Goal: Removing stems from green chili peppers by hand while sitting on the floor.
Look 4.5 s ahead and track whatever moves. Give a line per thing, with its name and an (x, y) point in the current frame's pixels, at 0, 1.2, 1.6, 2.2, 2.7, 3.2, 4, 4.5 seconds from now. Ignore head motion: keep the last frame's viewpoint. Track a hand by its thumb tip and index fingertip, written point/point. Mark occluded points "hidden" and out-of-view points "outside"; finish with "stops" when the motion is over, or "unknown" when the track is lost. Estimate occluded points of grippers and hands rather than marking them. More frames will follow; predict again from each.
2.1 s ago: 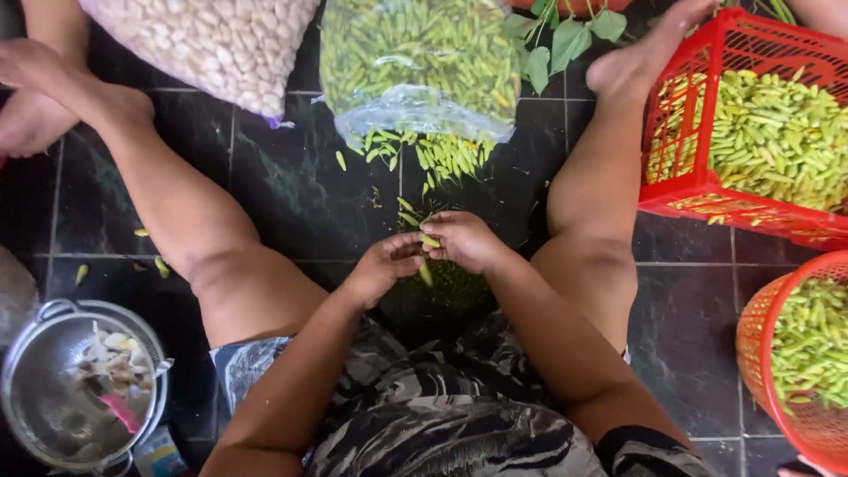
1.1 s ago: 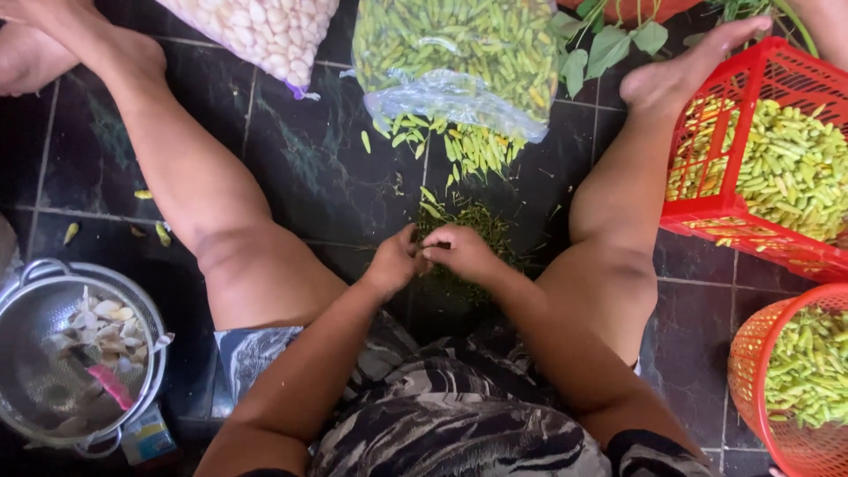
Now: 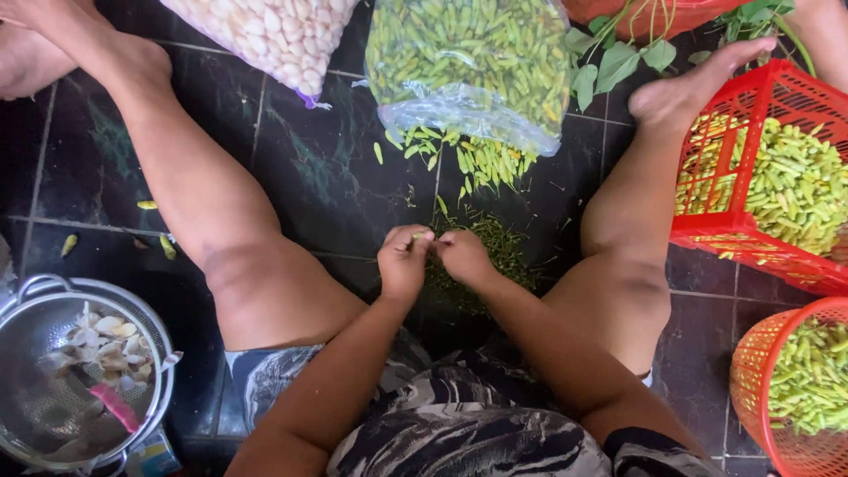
handful of green chili peppers: (416, 240) (409, 257) (410, 249) (415, 252) (412, 248) (401, 242) (411, 241) (409, 249)
left hand: (426, 234)/(426, 232) (416, 226)/(417, 221) (410, 230)/(407, 217) (421, 226)/(422, 227) (418, 221)/(422, 230) (397, 221)/(400, 206) (415, 216)/(414, 218) (414, 226)/(415, 219)
right hand: (438, 243)/(438, 249) (458, 206)/(464, 212) (444, 209)/(451, 208) (460, 205)/(470, 206) (430, 237)/(434, 240) (463, 174)/(468, 170) (427, 224)/(425, 222) (464, 184)/(481, 180)

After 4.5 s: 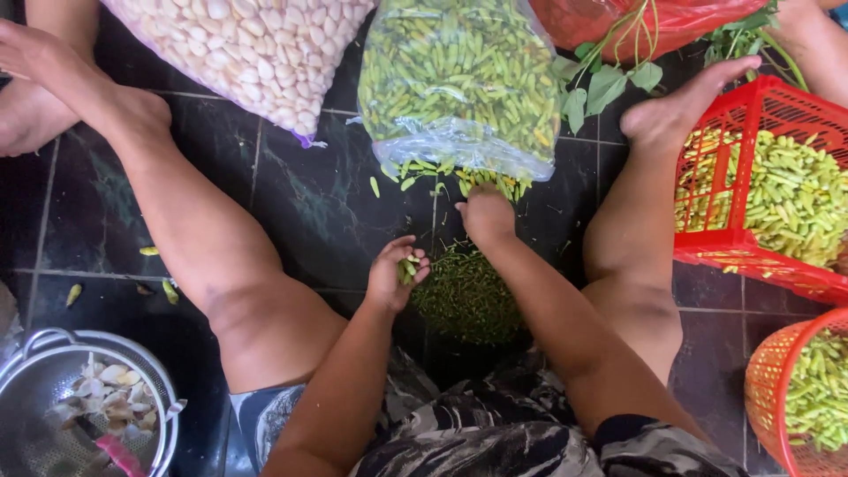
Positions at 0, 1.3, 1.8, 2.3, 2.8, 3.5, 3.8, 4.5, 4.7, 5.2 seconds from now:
handful of green chili peppers: (407, 269) (400, 258) (410, 276) (434, 275) (421, 263) (418, 270) (420, 272) (423, 276) (422, 271) (413, 265)
loose heap of green chili peppers: hidden hidden hidden hidden (479, 176) (476, 196) stops
yellowish chili pepper: hidden hidden hidden hidden hidden (450, 225) (437, 256) hidden hidden hidden
left hand: (410, 246)/(411, 239) (412, 243)/(414, 247) (420, 250)/(420, 252) (443, 270)/(439, 270) (443, 258)/(441, 250) (419, 239)/(424, 247) (430, 245)/(429, 251) (437, 253)/(432, 253) (424, 248)/(424, 256) (431, 263)/(423, 257)
right hand: (457, 203)/(473, 199) (422, 248)/(426, 255) (442, 215)/(444, 211) (453, 235)/(448, 236) (475, 193)/(490, 166) (458, 224)/(460, 222) (448, 260)/(443, 263) (458, 243)/(467, 247) (441, 272)/(444, 283) (452, 220)/(454, 225)

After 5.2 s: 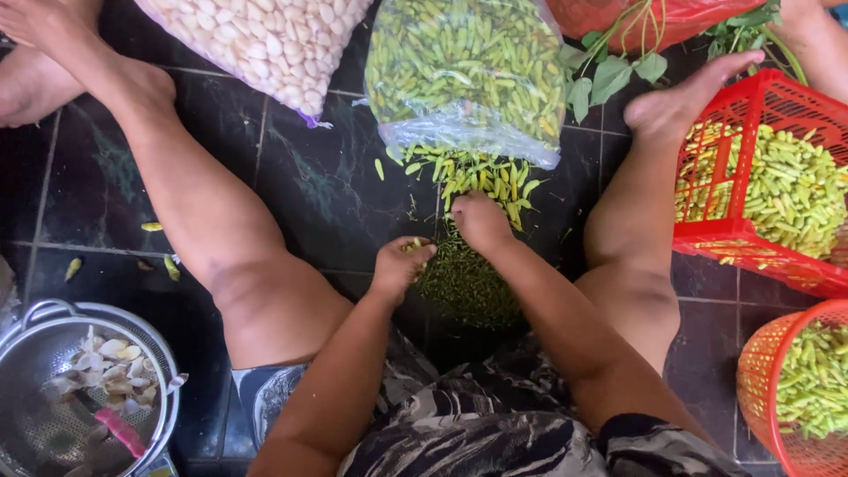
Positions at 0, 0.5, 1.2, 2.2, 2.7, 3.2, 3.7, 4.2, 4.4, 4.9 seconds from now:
handful of green chili peppers: (416, 253) (427, 260) (415, 260) (406, 250) (409, 260) (423, 254) (418, 261) (420, 269) (429, 259) (644, 283)
left hand: (434, 251)/(426, 245) (444, 259)/(444, 258) (424, 241)/(422, 237) (401, 228)/(408, 222) (413, 231)/(411, 227) (436, 235)/(432, 231) (423, 237)/(422, 233) (431, 245)/(429, 245) (431, 232)/(430, 233) (689, 283)/(701, 260)
right hand: (456, 209)/(458, 214) (448, 247)/(450, 252) (453, 216)/(453, 217) (443, 203)/(442, 204) (453, 221)/(451, 217) (439, 217)/(439, 222) (453, 226)/(457, 231) (448, 251)/(446, 255) (465, 245)/(462, 248) (676, 222)/(661, 184)

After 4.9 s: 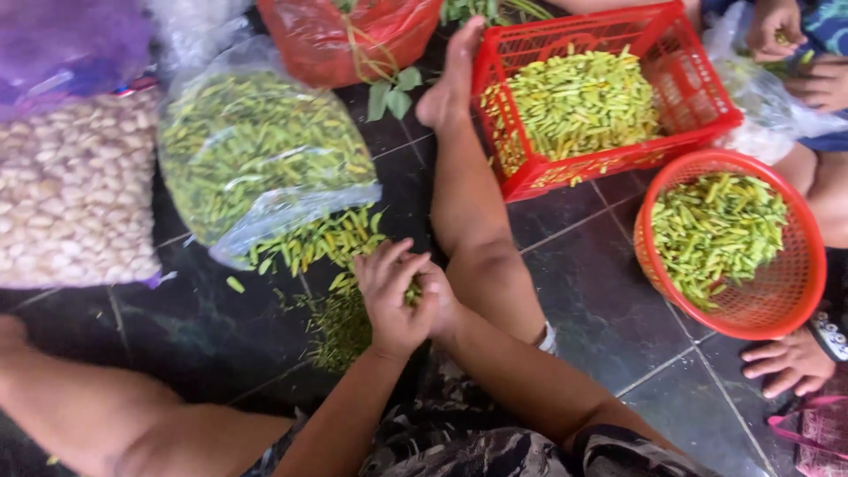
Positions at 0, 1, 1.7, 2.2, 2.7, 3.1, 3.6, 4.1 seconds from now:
handful of green chili peppers: hidden hidden hidden (312, 350) (324, 349) (326, 351) (291, 359) (289, 353)
left hand: (435, 275)/(429, 252) (342, 301)/(356, 310) (312, 326)/(319, 326) (300, 345)/(303, 328) (322, 339)/(325, 336) (317, 346)/(326, 341) (297, 342)/(302, 347) (302, 341)/(307, 343)
right hand: (414, 224)/(391, 198) (388, 121)/(381, 106) (330, 333)/(343, 336) (328, 290)/(338, 275) (323, 340)/(334, 336) (312, 325)/(317, 324) (316, 305)/(314, 293) (313, 304)/(318, 299)

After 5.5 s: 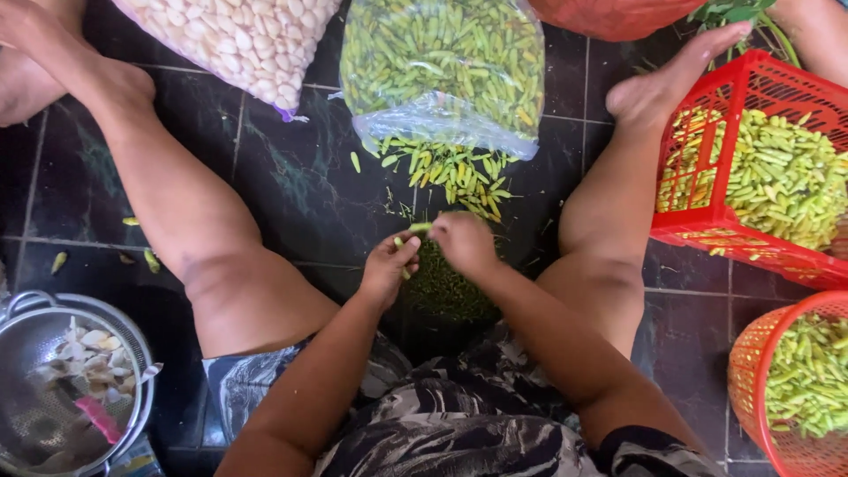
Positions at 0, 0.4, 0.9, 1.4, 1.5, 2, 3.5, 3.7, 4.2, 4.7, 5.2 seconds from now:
green chili pepper: (420, 228) (396, 265) hidden hidden hidden hidden hidden hidden hidden hidden hidden
left hand: (415, 240)/(412, 238) (397, 232)/(400, 238) (410, 238)/(411, 243) (417, 245)/(416, 247) (424, 248)/(420, 248) (408, 238)/(408, 243) (434, 251)/(430, 249) (423, 245)/(425, 253) (418, 240)/(422, 248) (440, 249)/(435, 250) (433, 258)/(426, 252)
right hand: (430, 233)/(443, 238) (430, 248)/(441, 246) (418, 253)/(428, 257) (470, 216)/(486, 214) (467, 220)/(479, 220) (436, 258)/(435, 265) (444, 253)/(449, 253) (434, 262)/(435, 264) (471, 222)/(482, 215) (440, 250)/(455, 264) (449, 257)/(461, 267)

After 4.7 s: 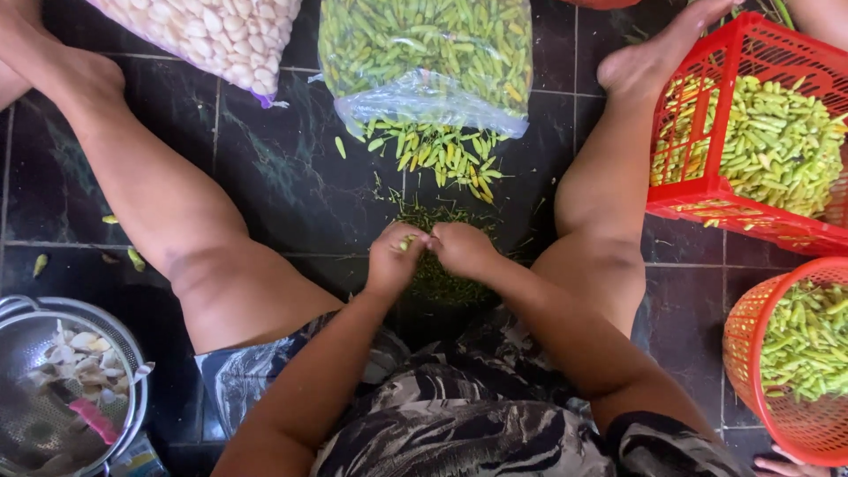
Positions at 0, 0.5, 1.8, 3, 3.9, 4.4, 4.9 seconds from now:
handful of green chili peppers: (403, 245) (399, 246) (402, 254) (417, 257) (415, 262) (414, 271) (411, 260)
left hand: (427, 235)/(423, 236) (421, 244)/(414, 238) (401, 221)/(407, 234) (424, 241)/(428, 231) (428, 243)/(422, 240) (428, 252)/(427, 259) (426, 241)/(423, 236)
right hand: (428, 235)/(444, 249) (438, 243)/(450, 252) (476, 193)/(482, 188) (479, 212)/(498, 208) (470, 184)/(474, 184) (443, 213)/(442, 213) (463, 211)/(465, 203)

